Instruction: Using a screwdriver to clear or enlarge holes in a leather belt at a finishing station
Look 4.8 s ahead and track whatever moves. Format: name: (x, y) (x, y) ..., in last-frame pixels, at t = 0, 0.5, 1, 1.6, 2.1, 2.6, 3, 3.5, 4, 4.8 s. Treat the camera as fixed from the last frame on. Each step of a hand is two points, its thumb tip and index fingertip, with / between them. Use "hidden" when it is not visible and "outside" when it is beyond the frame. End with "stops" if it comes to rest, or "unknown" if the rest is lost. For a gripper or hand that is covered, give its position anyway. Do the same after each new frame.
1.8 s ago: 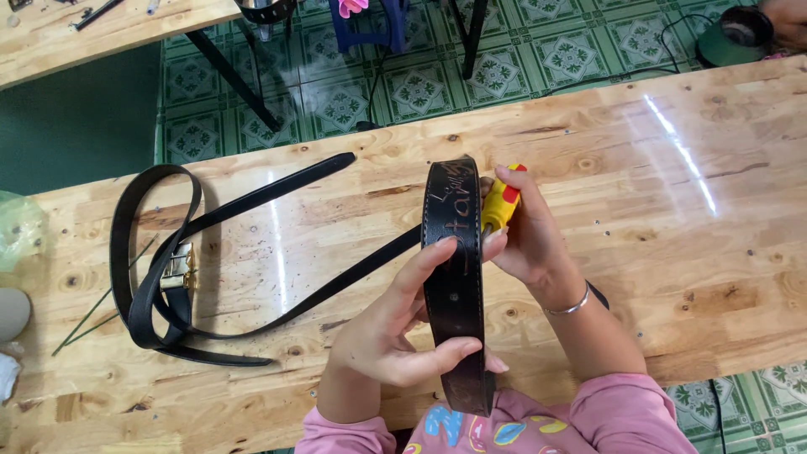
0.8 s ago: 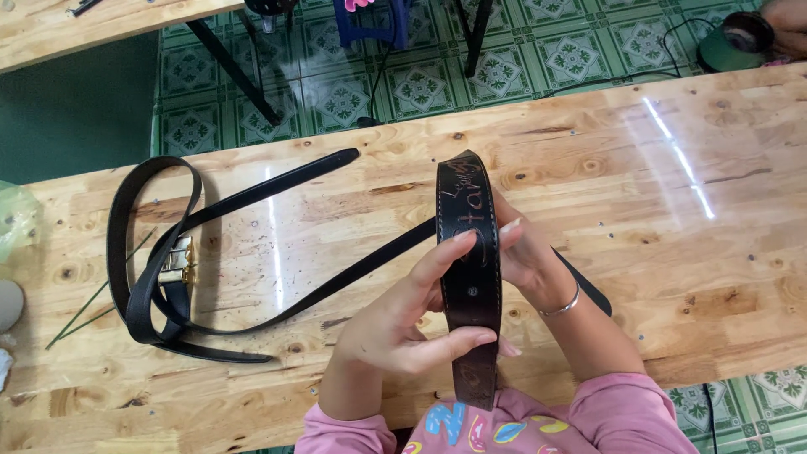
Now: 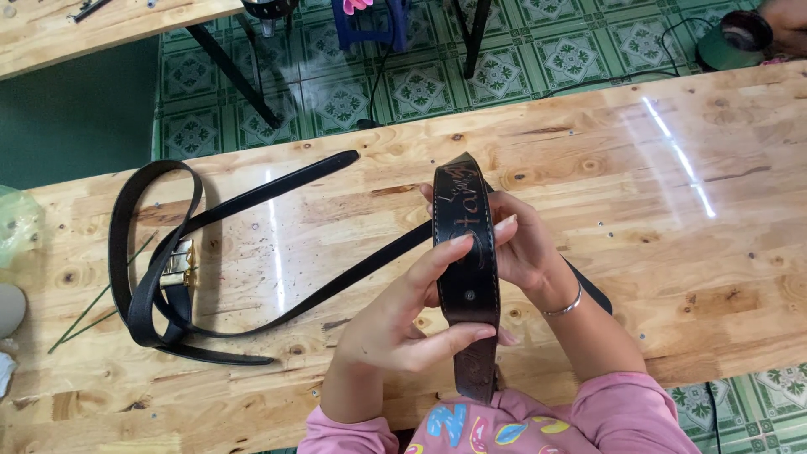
black leather belt with engraved lettering: (468, 275) (469, 284) (474, 291) (480, 301) (482, 301) (411, 228) (427, 278) (427, 271) (383, 210) (382, 238)
yellow and red screwdriver: hidden hidden hidden hidden hidden (550, 195) (735, 246) (685, 203) (635, 177) (521, 190)
left hand: (483, 336)/(467, 247) (481, 337)/(472, 256) (486, 340)/(477, 263) (490, 348)/(487, 276) (489, 349)/(488, 275) (409, 241)/(422, 246) (452, 289)/(426, 163) (441, 268)/(414, 153) (390, 221)/(373, 182) (417, 283)/(353, 240)
right hand: (479, 201)/(437, 186) (471, 203)/(458, 213) (473, 202)/(443, 195) (483, 203)/(447, 194) (486, 196)/(452, 185) (606, 185)/(634, 124) outside/(803, 215) (800, 206)/(767, 186) (721, 174)/(780, 143) (585, 167)/(589, 143)

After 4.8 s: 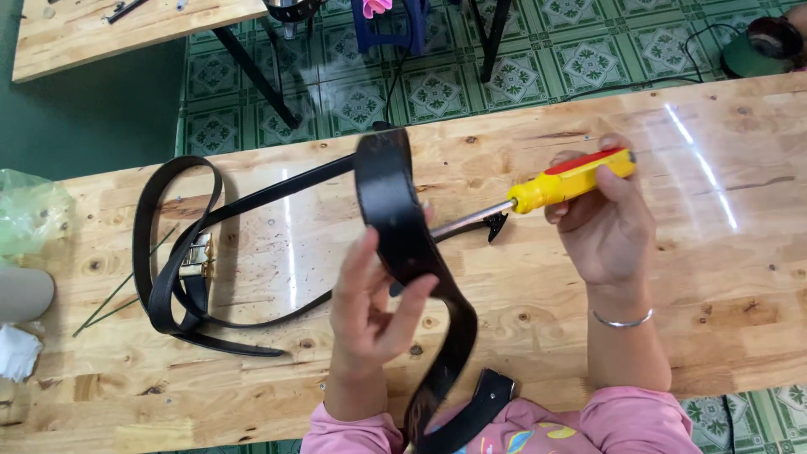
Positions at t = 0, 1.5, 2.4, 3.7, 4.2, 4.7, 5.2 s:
black leather belt with engraved lettering: (397, 233) (475, 271) (472, 272) (461, 270) (486, 280) (481, 291) (445, 271)
yellow and red screwdriver: (536, 193) (533, 210) (529, 209) (552, 210) (522, 213) (521, 220) (512, 215)
left hand: (429, 279)/(370, 234) (487, 336)/(480, 253) (484, 338)/(476, 253) (470, 324)/(455, 245) (499, 342)/(489, 259) (496, 348)/(481, 271) (463, 311)/(424, 299)
right hand: (601, 171)/(606, 147) (568, 171)/(553, 156) (562, 173)/(547, 157) (596, 175)/(584, 159) (541, 169)/(517, 159) (537, 167)/(531, 183) (541, 161)/(532, 187)

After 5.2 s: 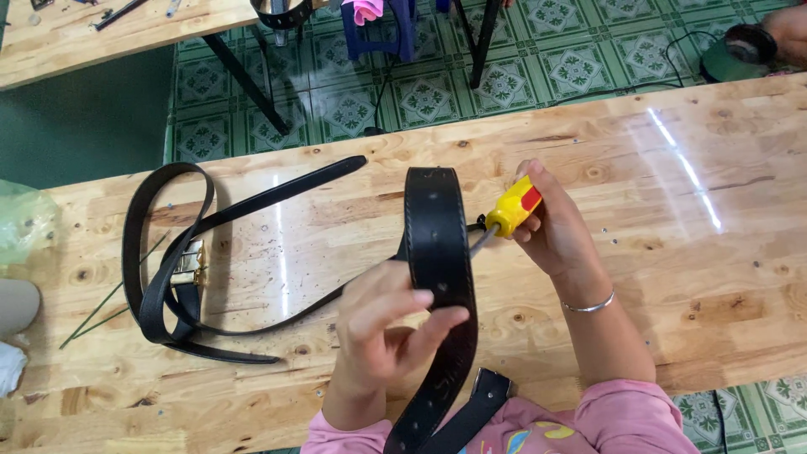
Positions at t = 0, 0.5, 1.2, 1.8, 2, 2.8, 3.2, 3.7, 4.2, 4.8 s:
black leather belt with engraved lettering: (441, 271) (433, 261) (437, 265) (466, 310) (459, 313) (467, 283) (460, 284) (467, 301) (478, 306) (500, 330)
yellow and red screwdriver: (504, 217) (506, 214) (509, 212) (540, 225) (554, 220) (558, 217) (547, 215) (531, 210) (526, 199) (527, 202)
left hand: (459, 311)/(421, 300) (452, 303)/(427, 288) (451, 301)/(408, 307) (461, 327)/(456, 293) (457, 321)/(458, 266) (464, 302)/(464, 267) (460, 304)/(457, 267) (462, 315)/(465, 273) (472, 321)/(481, 280) (488, 354)/(504, 294)
right hand: (531, 163)/(523, 189) (530, 161)/(525, 189) (538, 160)/(527, 182) (565, 159)/(546, 174) (585, 150)/(565, 168) (608, 157)/(589, 179) (586, 162)/(569, 178) (535, 167)/(526, 189) (529, 159)/(511, 181) (530, 166)/(517, 184)

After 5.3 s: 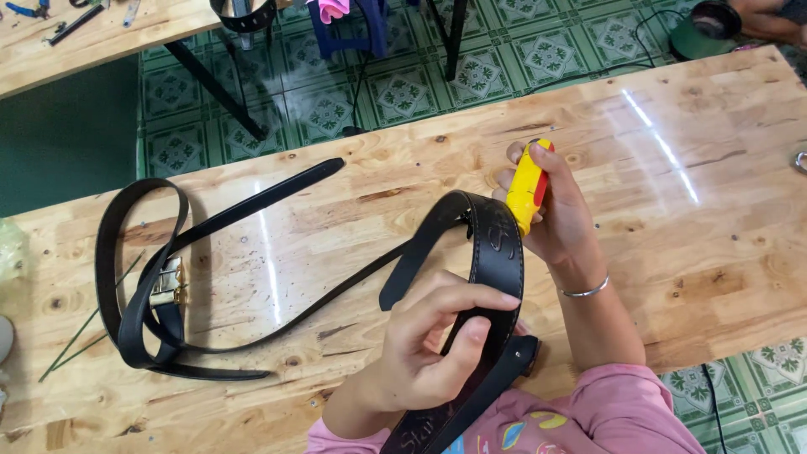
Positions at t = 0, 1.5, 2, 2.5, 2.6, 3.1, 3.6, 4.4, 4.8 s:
black leather belt with engraved lettering: (492, 322) (437, 281) (438, 306) (448, 314) (452, 314) (460, 314) (463, 318) (457, 314) (473, 328)
yellow and red screwdriver: (522, 206) (527, 185) (529, 195) (525, 200) (524, 202) (530, 202) (531, 203) (539, 192) (530, 186)
left hand: (484, 322)/(510, 300) (464, 294)/(466, 238) (464, 295)/(466, 269) (474, 321)/(469, 264) (478, 329)/(471, 269) (485, 334)/(479, 269) (484, 333)/(484, 275) (478, 325)/(476, 279) (492, 342)/(496, 297)
right hand: (532, 147)/(516, 164) (559, 127)/(542, 149) (566, 133)/(546, 157) (554, 139)/(537, 164) (549, 142)/(530, 167) (546, 142)/(530, 175) (551, 141)/(531, 171) (552, 148)/(525, 170) (536, 150)/(514, 172)

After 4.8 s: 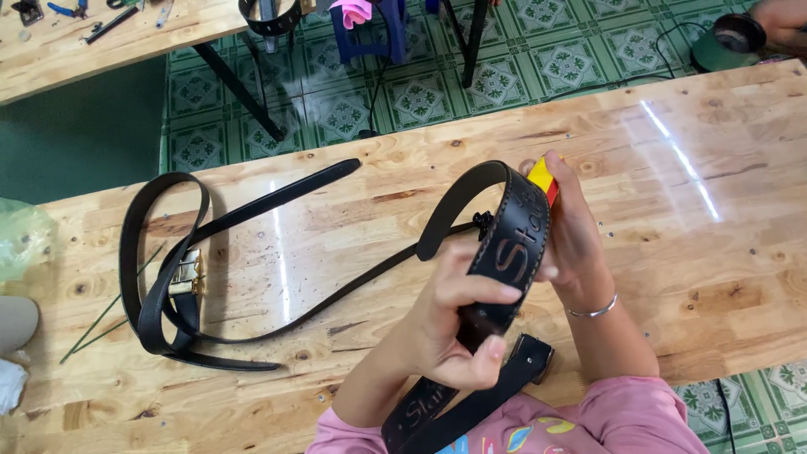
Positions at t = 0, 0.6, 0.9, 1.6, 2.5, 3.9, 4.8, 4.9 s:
black leather belt with engraved lettering: (483, 322) (484, 337) (487, 339) (480, 331) (393, 303) (194, 373) (297, 285) (297, 285)
yellow and red screwdriver: (543, 189) (555, 202) (552, 206) (552, 208) (613, 233) (485, 241) (650, 189) (644, 186)
left hand: (502, 337)/(507, 292) (472, 306)/(498, 310) (475, 348)/(513, 327) (483, 318)/(499, 316) (427, 247)/(416, 208) (185, 364)/outside (277, 285)/(274, 282) (287, 281)/(272, 279)
right hand: (551, 154)/(528, 175) (569, 152)/(544, 172) (562, 153)/(538, 172) (567, 153)/(543, 172) (679, 184)/(677, 179) (491, 256)/(464, 232) (635, 154)/(623, 151) (630, 153)/(612, 147)

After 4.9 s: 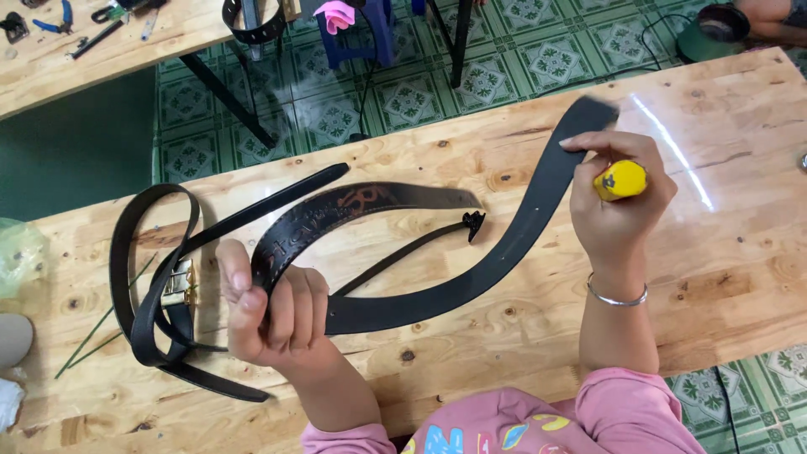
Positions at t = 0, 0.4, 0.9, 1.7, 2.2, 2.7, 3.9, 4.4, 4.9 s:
black leather belt with engraved lettering: (275, 296) (278, 304) (262, 308) (278, 307) (343, 396) (470, 322) (451, 289) stops
yellow and red screwdriver: (618, 183) (581, 193) (514, 206) (483, 203) (499, 169) (608, 158) (580, 201) (600, 182) (610, 183)
left hand: (264, 292)/(248, 292) (266, 306)/(254, 306) (253, 313)/(245, 310) (291, 346)/(283, 363) (323, 445)/(354, 443) (442, 379)/(470, 325) (504, 301)/(512, 259) (527, 268)/(536, 241) (528, 269)/(538, 242)
right hand: (602, 150)/(585, 145) (565, 192)/(554, 162) (510, 220)/(507, 207) (479, 223)/(480, 183) (480, 178)/(466, 160) (626, 96)/(667, 78) (560, 220)/(575, 194) (579, 188)/(598, 176) (591, 186)/(610, 177)

